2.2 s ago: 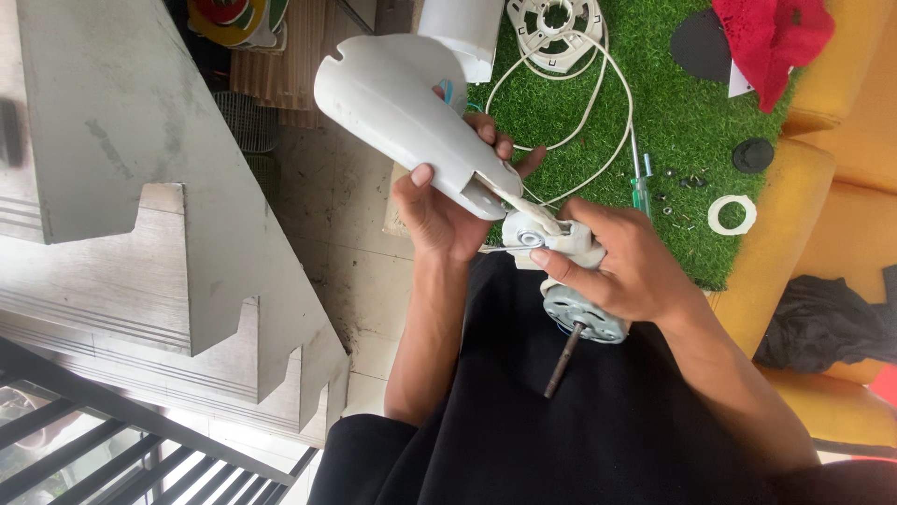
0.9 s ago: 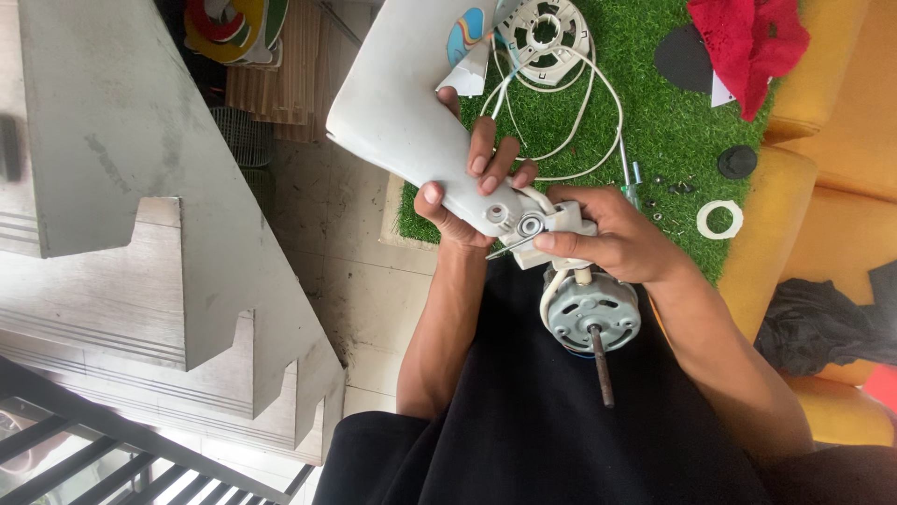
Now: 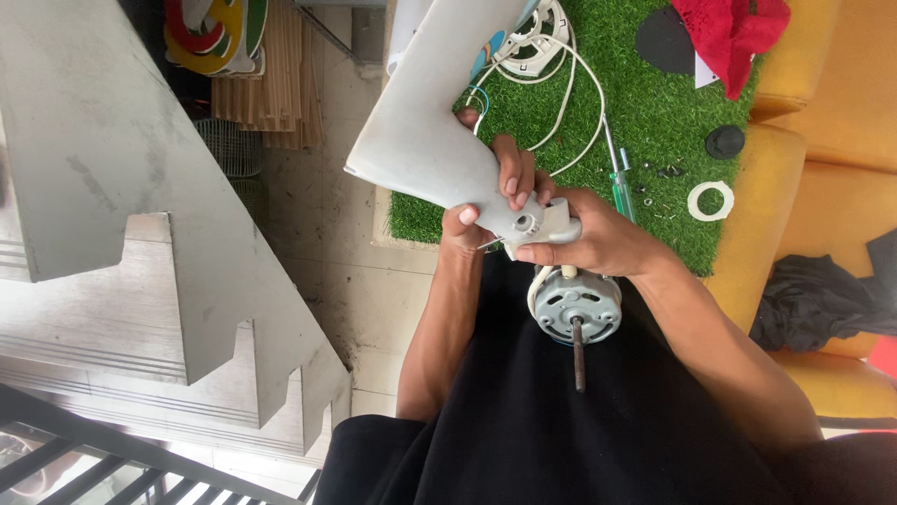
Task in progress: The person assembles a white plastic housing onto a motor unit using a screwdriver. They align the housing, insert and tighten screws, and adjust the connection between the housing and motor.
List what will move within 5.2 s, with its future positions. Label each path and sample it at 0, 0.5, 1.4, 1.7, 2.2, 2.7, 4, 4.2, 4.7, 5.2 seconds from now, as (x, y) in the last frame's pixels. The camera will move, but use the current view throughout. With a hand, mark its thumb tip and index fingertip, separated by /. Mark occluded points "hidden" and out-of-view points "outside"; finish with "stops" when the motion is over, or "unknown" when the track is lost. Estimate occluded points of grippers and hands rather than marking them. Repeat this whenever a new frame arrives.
white plastic fan housing: (418, 112) (418, 124) (445, 105) (429, 92) (415, 84) (491, 114) (524, 103) (532, 95) (526, 88) (511, 92)
metal fan motor unit: (576, 297) (573, 299) (573, 292) (577, 264) (593, 241) (538, 242) (543, 235) (545, 236) (546, 233) (552, 232)
short metal pivot pin: (625, 159) (625, 159) (625, 159) (625, 159) (625, 159) (625, 159) (621, 171) (621, 170) (629, 166) (610, 188)
left hand: (474, 215)/(475, 116) (471, 221)/(475, 125) (491, 203)/(482, 156) (502, 230)/(486, 180) (484, 229)/(491, 186) (494, 210)/(493, 176) (539, 211)/(526, 166) (546, 207)/(531, 164) (529, 190)/(524, 156) (533, 189)/(511, 140)
right hand: (527, 258)/(520, 229) (518, 260)/(515, 231) (530, 237)/(522, 223) (507, 244)/(531, 219) (513, 241)/(542, 216) (509, 226)/(528, 208) (624, 179)/(632, 174) (624, 178)/(632, 179) (627, 177)/(636, 176) (610, 207)/(615, 191)

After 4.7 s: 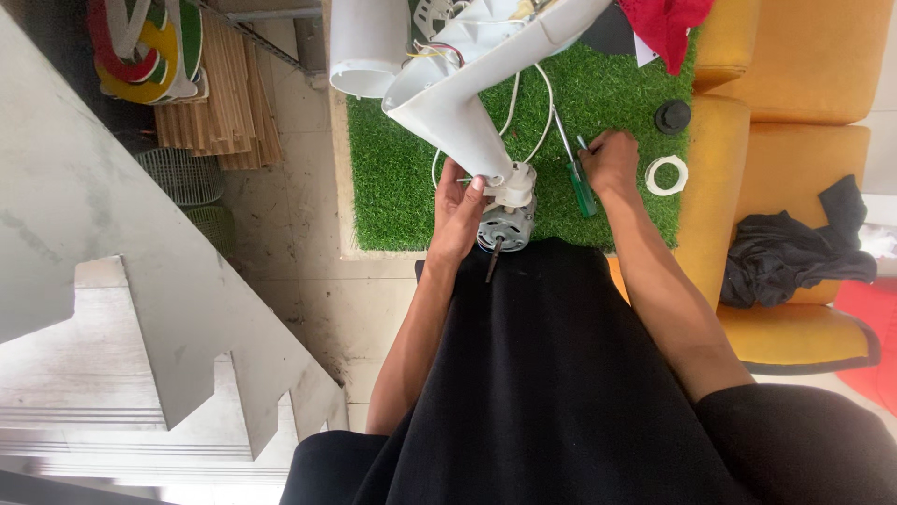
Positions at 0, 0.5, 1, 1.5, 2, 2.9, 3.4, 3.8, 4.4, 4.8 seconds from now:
white plastic fan housing: (460, 84) (447, 90) (472, 93) (477, 86) (479, 74) (475, 29) (475, 31) (483, 39) (498, 46) (506, 55)
short metal pivot pin: (583, 143) (560, 166) (512, 190) (505, 187) (515, 185) (539, 148) (506, 149) (508, 150) hidden hidden
left hand: (480, 180)/(473, 149) (483, 178)/(459, 136) (491, 186)/(480, 145) (485, 183)/(482, 148) (484, 168)/(485, 148) (476, 127)/(478, 119) (480, 128)/(481, 122) (488, 141)/(485, 130) (489, 157)/(490, 141) (490, 164)/(487, 147)
right hand: (582, 154)/(590, 151) (563, 184)/(566, 168) (509, 211)/(520, 201) (500, 201)/(509, 196) (520, 200)/(521, 188) (541, 162)/(543, 154) (511, 163)/(512, 147) (503, 157)/(510, 147) (503, 173)/(513, 139) (504, 180)/(515, 143)

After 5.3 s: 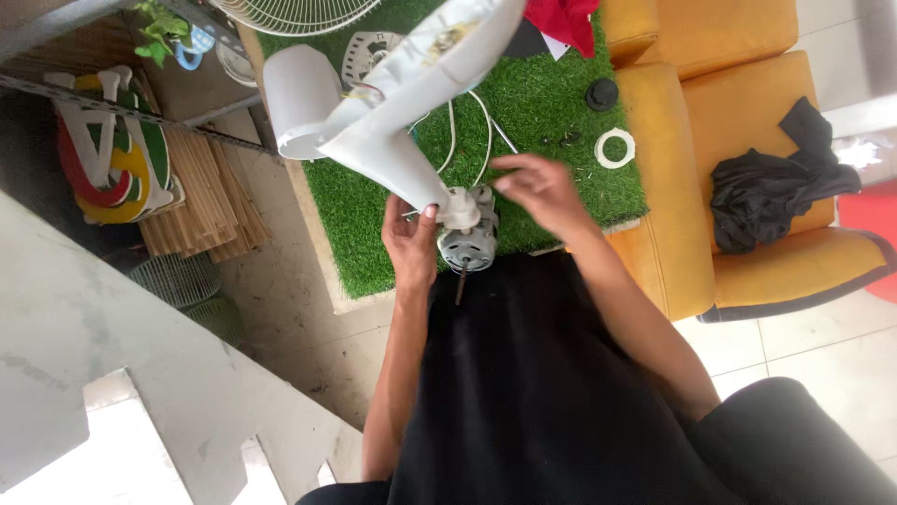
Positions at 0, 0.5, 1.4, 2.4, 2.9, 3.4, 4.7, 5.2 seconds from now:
white plastic fan housing: (399, 105) (430, 181) (303, 186) (391, 127) (479, 119) (457, 109) (431, 109) (439, 110)
metal fan motor unit: (468, 236) (447, 264) (427, 250) (443, 257) (477, 254) (489, 243) (488, 235) (490, 235)
green-handled screwdriver: (507, 142) (507, 142) (507, 142) (507, 142) (507, 142) (520, 159) (552, 216) (542, 219)
left hand: (433, 204)/(412, 177) (400, 238)/(389, 208) (355, 233)/(364, 209) (408, 223)/(387, 194) (478, 225)/(444, 187) (497, 204)/(479, 182) (482, 195)/(463, 175) (486, 198)/(467, 180)
right hand: (501, 186)/(498, 165) (553, 168)/(552, 158) (392, 221)/(387, 210) (441, 211)/(432, 199) (503, 211)/(488, 198) (526, 196)/(533, 164) (553, 258)/(559, 232) (548, 271)/(560, 241)

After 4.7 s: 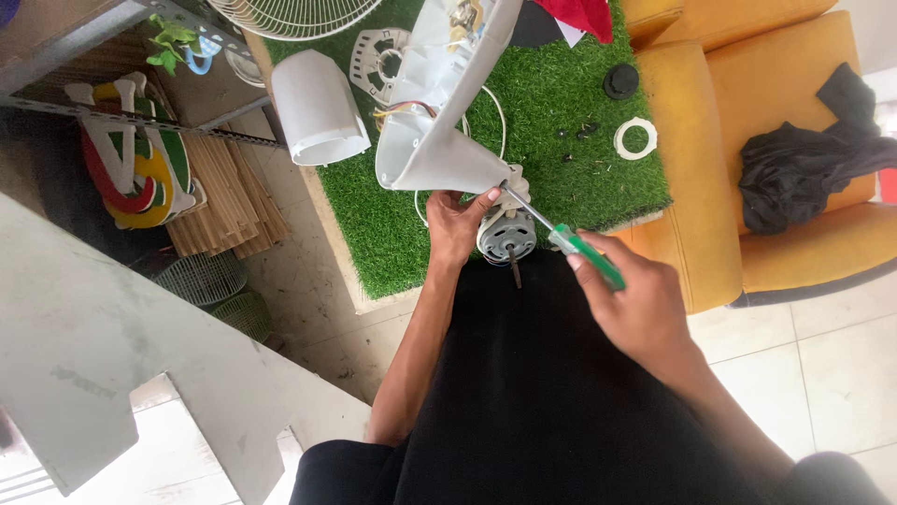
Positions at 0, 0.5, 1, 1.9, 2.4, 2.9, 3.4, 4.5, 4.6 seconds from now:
white plastic fan housing: (442, 105) (449, 105) (443, 116) (433, 134) (425, 133) (408, 114) (428, 120) (489, 123) (491, 122)
green-handled screwdriver: (563, 236) (567, 237) (564, 243) (538, 255) (534, 262) (533, 266) (542, 267) (568, 262) (569, 265)
left hand: (497, 190)/(478, 170) (502, 193)/(482, 175) (495, 202)/(473, 180) (485, 208)/(462, 180) (481, 212)/(457, 183) (473, 216)/(451, 188) (479, 221)/(452, 194) (508, 231)/(493, 215) (507, 232)/(494, 215)
right hand: (573, 257)/(578, 229) (568, 269)/(579, 238) (573, 275)/(585, 247) (553, 283)/(559, 259) (545, 283)/(546, 261) (547, 273)/(538, 272) (557, 269)/(544, 275) (582, 293)/(595, 271) (585, 280)/(594, 269)

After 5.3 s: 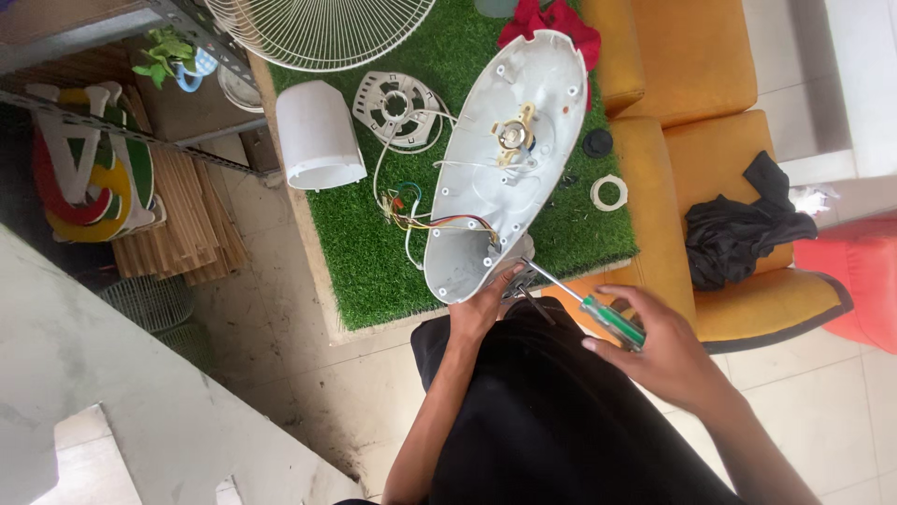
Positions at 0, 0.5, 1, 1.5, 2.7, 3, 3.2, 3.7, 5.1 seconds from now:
white plastic fan housing: (505, 171) (451, 188) (435, 189) (449, 186) (516, 184) (486, 171) (403, 176) (304, 255) (295, 268)
metal fan motor unit: (519, 275) (510, 270) (511, 266) (510, 268) (504, 291) (504, 279) (505, 274) (475, 280) (509, 293)
green-handled screwdriver: (586, 303) (571, 302) (566, 298) (568, 302) (569, 323) (567, 320) (617, 318) (655, 297) (541, 255)
left hand: (515, 270)/(498, 256) (499, 274)/(483, 256) (497, 272)/(476, 253) (499, 274)/(483, 258) (504, 282)/(492, 260) (504, 272)/(491, 250) (474, 263)/(448, 237) (386, 283)/(374, 263) (359, 282)/(398, 246)
right hand: (604, 325)/(608, 300) (586, 326)/(596, 300) (584, 333)/(588, 300) (587, 328)/(586, 303) (573, 354)/(575, 323) (579, 353)/(583, 325) (625, 344)/(625, 326) (644, 315)/(645, 303) (550, 314)/(514, 258)

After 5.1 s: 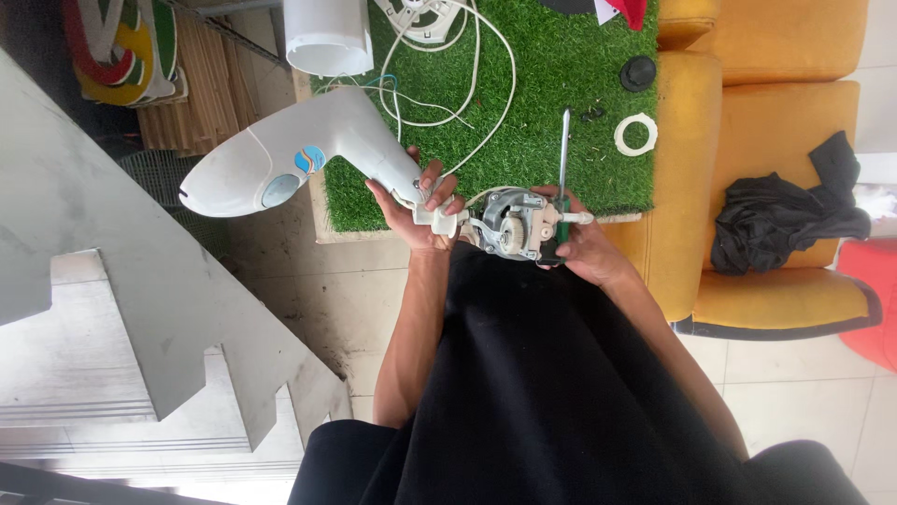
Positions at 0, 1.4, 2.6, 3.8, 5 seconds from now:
white plastic fan housing: (301, 151) (314, 164) (301, 176) (318, 131) (307, 105)
metal fan motor unit: (519, 224) (511, 186) (489, 172) (502, 151) (520, 166)
green-handled screwdriver: (562, 189) (548, 161) (606, 199) (542, 147) (577, 124)
left hand: (366, 184)/(411, 151) (430, 183)/(417, 168) (414, 176)/(407, 172) (363, 163)/(375, 160) (361, 146)/(379, 133)
right hand: (557, 252)/(533, 191) (563, 161)/(533, 178) (593, 229)/(591, 220) (497, 193)/(532, 156) (531, 166)/(566, 161)

